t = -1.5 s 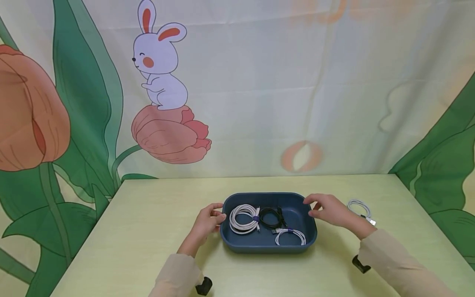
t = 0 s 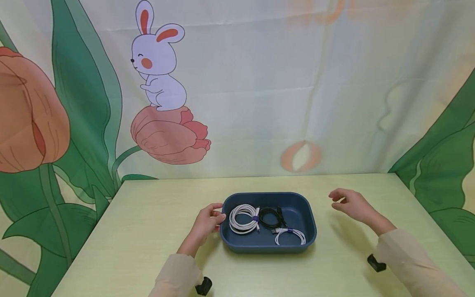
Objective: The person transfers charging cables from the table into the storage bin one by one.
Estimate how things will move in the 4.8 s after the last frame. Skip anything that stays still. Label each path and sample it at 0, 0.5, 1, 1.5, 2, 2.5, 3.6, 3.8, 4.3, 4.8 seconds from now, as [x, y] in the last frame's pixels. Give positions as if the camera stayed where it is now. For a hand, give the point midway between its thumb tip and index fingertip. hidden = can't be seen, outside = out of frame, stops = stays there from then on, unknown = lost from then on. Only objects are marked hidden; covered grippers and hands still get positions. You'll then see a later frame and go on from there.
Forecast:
right hand: [314, 194] [320, 195] [326, 193] [331, 193] [336, 196] [340, 196] [348, 198] stops

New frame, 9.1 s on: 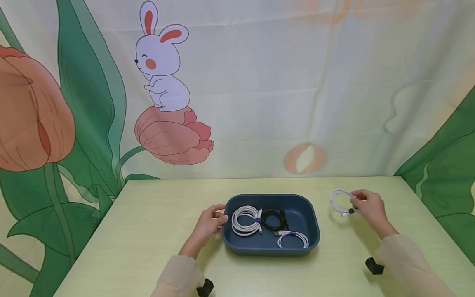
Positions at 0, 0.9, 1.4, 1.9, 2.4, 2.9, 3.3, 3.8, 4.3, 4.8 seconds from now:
coiled white charging cable with black strap: [343, 202] [331, 201] [323, 203] [314, 206] [308, 209] [302, 210] [297, 212] [291, 213] [284, 217] [281, 221]
right hand: [333, 191] [323, 189] [315, 191] [307, 193] [302, 194] [296, 195] [292, 197] [286, 199] [280, 202] [277, 205]

